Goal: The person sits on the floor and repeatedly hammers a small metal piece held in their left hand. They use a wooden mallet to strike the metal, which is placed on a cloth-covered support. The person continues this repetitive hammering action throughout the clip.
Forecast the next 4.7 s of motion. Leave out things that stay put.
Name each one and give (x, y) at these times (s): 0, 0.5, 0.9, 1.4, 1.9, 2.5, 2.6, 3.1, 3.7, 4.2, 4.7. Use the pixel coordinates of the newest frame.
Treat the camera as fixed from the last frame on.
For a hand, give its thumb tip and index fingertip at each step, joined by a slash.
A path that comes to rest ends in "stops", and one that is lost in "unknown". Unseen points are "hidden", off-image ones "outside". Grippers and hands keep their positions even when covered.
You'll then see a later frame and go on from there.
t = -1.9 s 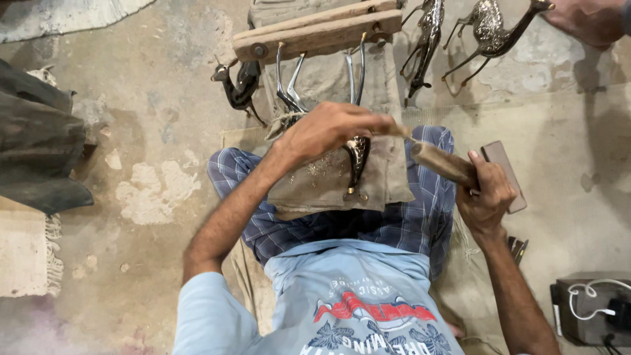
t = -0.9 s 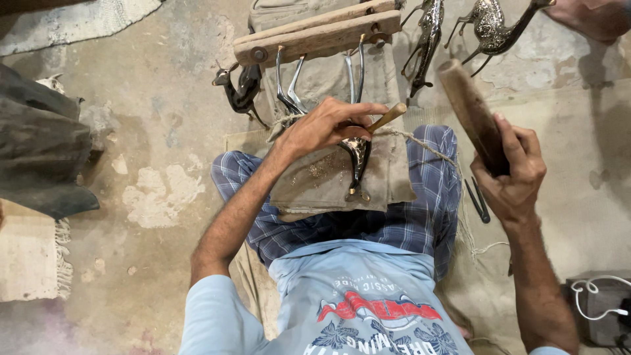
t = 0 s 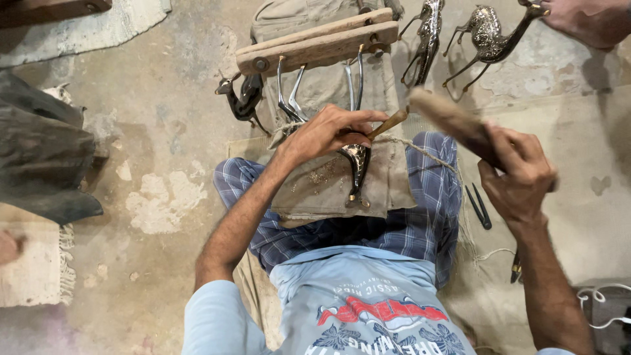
wooden mallet stick: (475, 135) (503, 133) (480, 141) (477, 143) (473, 143) (474, 142) (489, 144) (461, 149) (460, 168) (512, 186) (468, 148)
small wooden-handled chisel: (387, 124) (393, 132) (392, 128) (391, 130) (391, 129) (389, 131) (390, 131) (396, 134) (399, 141) (379, 104) (373, 111)
left hand: (368, 144)/(390, 116) (372, 146)/(394, 123) (371, 147)/(394, 118) (373, 146)/(395, 119) (373, 146)/(395, 118) (371, 143)/(393, 122) (370, 144)/(394, 122) (375, 146)/(398, 123) (377, 147)/(400, 134) (370, 126)/(381, 95) (367, 131)/(374, 102)
right hand: (488, 156)/(491, 124) (499, 158)/(515, 122) (495, 159)/(495, 130) (493, 158)/(498, 129) (489, 157)/(496, 127) (489, 160)/(495, 131) (487, 166)/(502, 132) (465, 183)/(481, 144) (472, 188)/(489, 159) (465, 196)/(486, 179) (449, 180)/(463, 157)

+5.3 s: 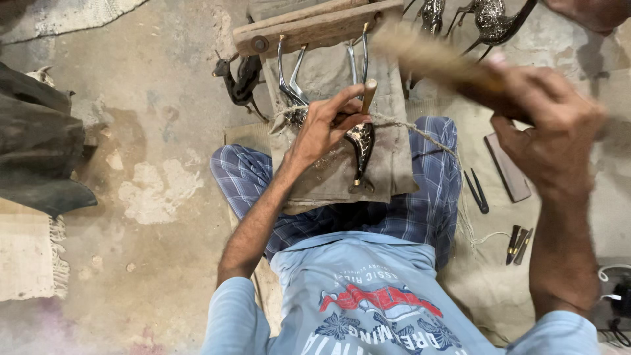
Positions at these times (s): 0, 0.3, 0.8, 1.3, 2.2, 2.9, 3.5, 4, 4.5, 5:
wooden mallet stick: (478, 83) (478, 89) (477, 71) (481, 80) (476, 65) (480, 78) (472, 74) (473, 96) (476, 92) (486, 93)
small wooden-handled chisel: (367, 99) (368, 96) (369, 95) (369, 95) (370, 92) (370, 95) (372, 97) (385, 93) stops
left hand: (365, 121)/(366, 86) (365, 120)/(366, 86) (366, 119)/(367, 84) (365, 117)/(368, 81) (365, 120)/(367, 84) (365, 120)/(369, 84) (364, 119)/(369, 86) (372, 113)/(383, 87) stops
right hand: (499, 99)/(499, 65) (503, 104)/(490, 66) (515, 101)/(503, 60) (510, 98)/(494, 62) (501, 95)/(496, 50) (506, 102)/(494, 63) (496, 106)/(491, 66) (493, 120)/(490, 77) (496, 122)/(498, 82) (508, 109)/(508, 73)

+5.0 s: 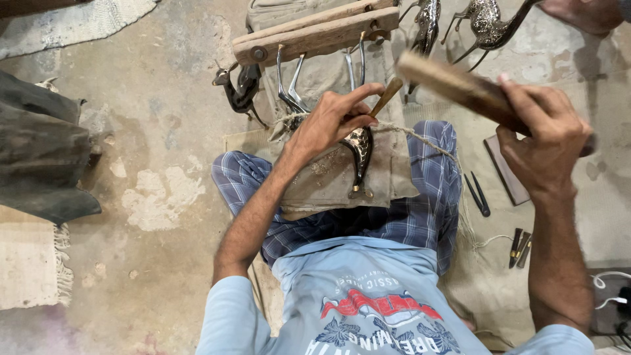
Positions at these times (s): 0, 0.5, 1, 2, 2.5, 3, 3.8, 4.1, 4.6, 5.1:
wooden mallet stick: (483, 99) (485, 98) (519, 83) (487, 98) (481, 112) (500, 107) (477, 114) (484, 106) (494, 98) (499, 101)
right hand: (505, 114)/(505, 79) (506, 114)/(511, 82) (514, 119)/(528, 83) (512, 123)/(514, 85) (496, 119)/(495, 89) (505, 127)/(519, 88) (492, 134)/(496, 99) (496, 136)/(507, 96) (499, 127)/(508, 88) (497, 126)/(511, 89)

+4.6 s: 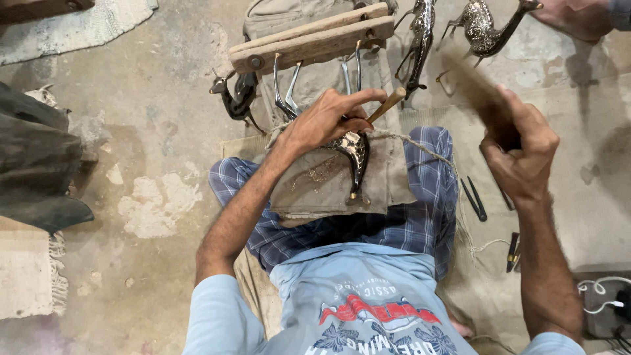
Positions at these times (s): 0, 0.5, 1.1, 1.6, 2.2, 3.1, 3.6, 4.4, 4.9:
wooden mallet stick: (488, 104) (493, 106) (484, 106) (471, 118) (473, 113) (472, 120) (468, 122) (468, 121) (467, 126)
right hand: (494, 132)/(502, 93) (492, 130)/(504, 94) (492, 137)/(502, 98) (488, 140)/(484, 103) (488, 137)/(493, 101) (488, 138)/(491, 104) (482, 139)/(487, 107) (480, 145)/(492, 111) (477, 146)/(488, 113)

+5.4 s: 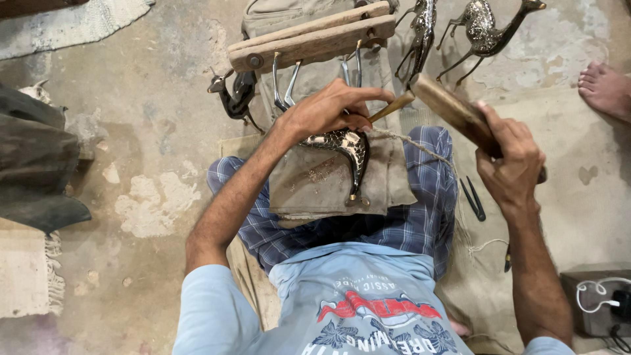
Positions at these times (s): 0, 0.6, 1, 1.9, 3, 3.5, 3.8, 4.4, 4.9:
wooden mallet stick: (471, 123) (473, 102) (484, 100) (509, 76) (476, 109) (473, 108) (469, 113) (466, 97) (447, 119)
small wooden-handled chisel: (390, 107) (388, 97) (388, 96) (388, 97) (386, 95) (387, 93) (382, 88) (370, 123) (371, 125)
left hand: (367, 121)/(393, 97) (369, 121)/(388, 90) (370, 122)/(387, 88) (369, 122)/(387, 89) (370, 124)/(387, 86) (371, 124)/(386, 82) (368, 106)/(384, 78) (357, 140)/(370, 116) (359, 143)/(372, 116)
right hand: (484, 142)/(486, 105) (467, 145)/(493, 97) (490, 133)/(502, 93) (487, 134)/(504, 94) (492, 135)/(490, 90) (485, 132)/(482, 87) (480, 138)/(480, 97) (434, 147)/(449, 119) (469, 142)/(467, 109)

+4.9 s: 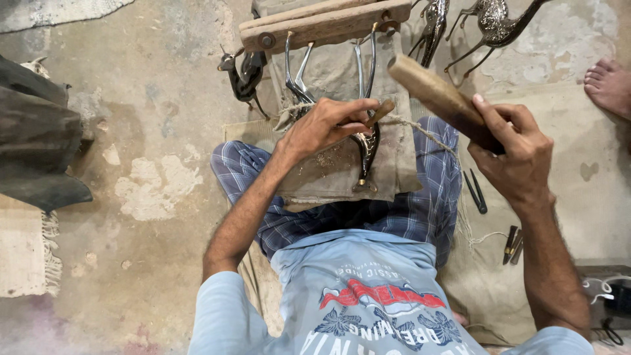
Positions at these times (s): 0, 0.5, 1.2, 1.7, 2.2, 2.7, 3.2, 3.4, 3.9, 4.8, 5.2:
wooden mallet stick: (457, 110) (474, 108) (473, 110) (480, 114) (481, 120) (480, 122) (537, 108) (527, 119) (447, 45) (476, 39) (467, 42)
small wooden-handled chisel: (379, 114) (380, 113) (383, 113) (385, 113) (385, 113) (385, 116) (354, 82) (359, 82) (351, 80) stops
left hand: (365, 133)/(381, 106) (367, 132)/(381, 104) (367, 131)/(384, 102) (366, 132)/(385, 102) (366, 131)/(386, 104) (366, 131)/(388, 105) (353, 107)/(353, 72) (359, 110)/(354, 73) (360, 106)/(345, 70) stops
right hand: (478, 134)/(479, 100) (491, 131)/(489, 96) (488, 126)/(493, 94) (488, 127)/(497, 100) (485, 126)/(487, 103) (494, 134)/(500, 106) (479, 135)/(500, 111) (431, 142)/(451, 128) (445, 82)/(460, 38) (476, 53)/(460, 22) (474, 58)/(453, 15)

